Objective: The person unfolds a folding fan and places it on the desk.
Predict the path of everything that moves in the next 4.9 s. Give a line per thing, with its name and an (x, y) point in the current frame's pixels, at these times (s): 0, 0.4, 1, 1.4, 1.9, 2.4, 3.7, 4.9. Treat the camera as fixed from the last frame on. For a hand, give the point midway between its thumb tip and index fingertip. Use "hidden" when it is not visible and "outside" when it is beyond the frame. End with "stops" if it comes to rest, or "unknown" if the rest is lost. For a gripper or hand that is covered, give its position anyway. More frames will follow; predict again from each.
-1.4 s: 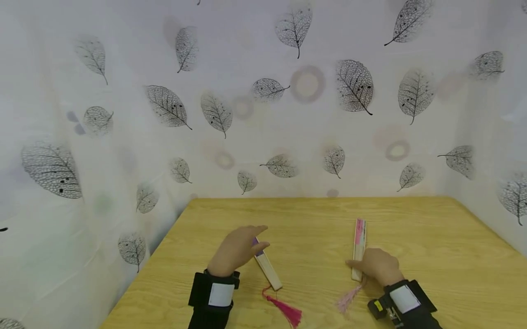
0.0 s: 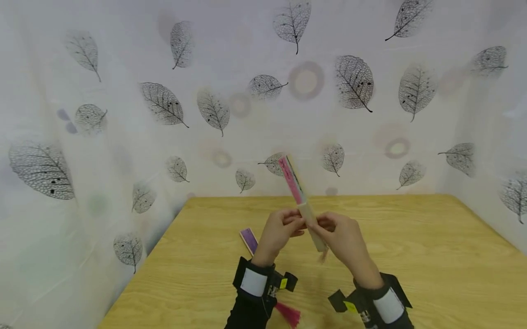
right hand: (310, 224) (307, 230) (308, 229) (309, 227) (310, 227) (312, 226) (316, 225) (322, 222)

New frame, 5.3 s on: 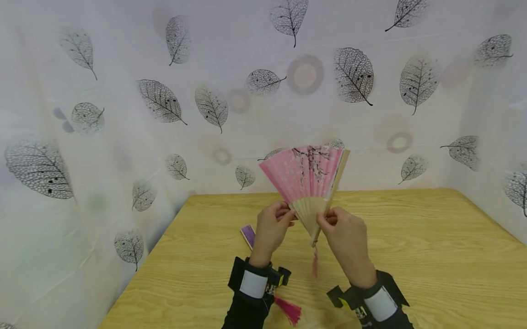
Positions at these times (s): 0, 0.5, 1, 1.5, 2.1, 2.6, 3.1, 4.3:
pink and white folding fan: (309, 189) (309, 190) (309, 189) (311, 187) (310, 186) (312, 186) (312, 182) (312, 176)
left hand: (295, 210) (297, 210) (295, 209) (294, 209) (291, 207) (289, 205) (287, 203) (284, 200)
right hand: (321, 217) (320, 213) (321, 212) (323, 212) (325, 212) (328, 211) (331, 210) (335, 207)

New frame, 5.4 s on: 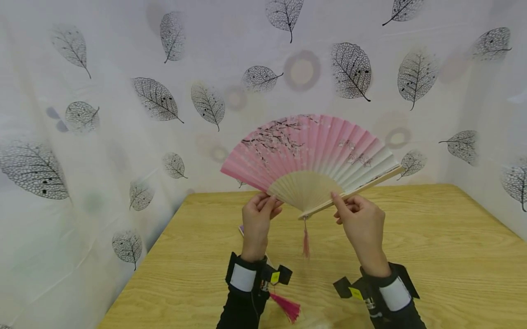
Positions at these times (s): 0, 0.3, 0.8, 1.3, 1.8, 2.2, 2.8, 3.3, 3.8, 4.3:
pink and white folding fan: (307, 164) (307, 164) (306, 160) (306, 159) (304, 156) (304, 156) (305, 151) (310, 151) (336, 162) (383, 204)
left hand: (276, 194) (274, 194) (273, 193) (271, 192) (270, 190) (270, 190) (269, 191) (274, 193) (304, 196) (356, 219)
right hand: (335, 202) (335, 201) (336, 199) (337, 197) (337, 195) (336, 196) (338, 196) (330, 194) (350, 197) (411, 217)

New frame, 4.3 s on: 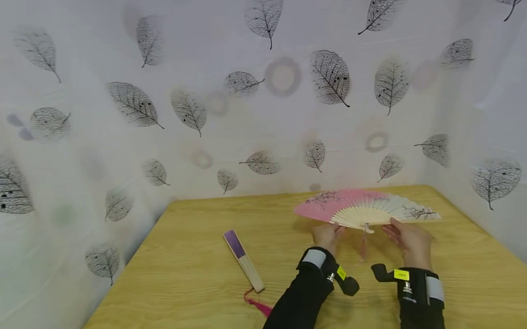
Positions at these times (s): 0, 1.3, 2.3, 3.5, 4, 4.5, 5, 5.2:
pink and white folding fan: (363, 207) (360, 222) stops
purple folding fan with red tassel: (244, 260) (244, 260) (275, 198) (287, 197) (288, 193) (287, 189) (287, 186) (287, 185)
left hand: (339, 222) (217, 202) (248, 205) (286, 211) (285, 209) (281, 208) (279, 206) (278, 205)
right hand: (390, 218) (255, 266) (275, 228) (287, 209) (292, 206) stops

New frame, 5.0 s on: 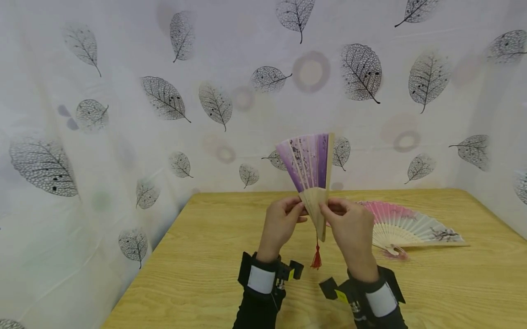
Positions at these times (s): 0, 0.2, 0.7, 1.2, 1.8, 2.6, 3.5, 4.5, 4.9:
purple folding fan with red tassel: (312, 183) (312, 182) (313, 179) (314, 177) (315, 174) (315, 170) (314, 166) (312, 162) (313, 161)
left hand: (306, 202) (305, 202) (301, 199) (301, 199) (298, 196) (295, 193) (289, 190) (285, 188) (284, 187)
right hand: (323, 203) (322, 203) (325, 202) (327, 201) (331, 201) stops

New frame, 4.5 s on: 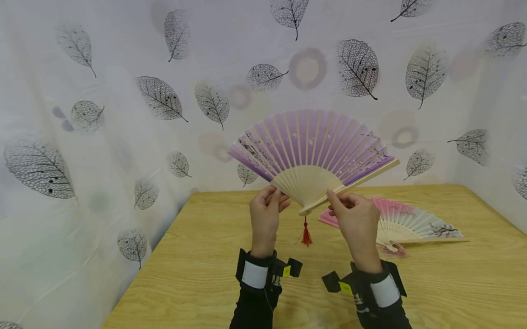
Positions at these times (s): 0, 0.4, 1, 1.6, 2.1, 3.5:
purple folding fan with red tassel: (308, 160) (309, 159) (308, 157) (306, 155) (305, 155) (274, 169)
left hand: (282, 186) (281, 186) (278, 185) (277, 185) (276, 185) (248, 190)
right hand: (329, 197) (330, 197) (329, 196) (329, 196) (329, 196) (304, 198)

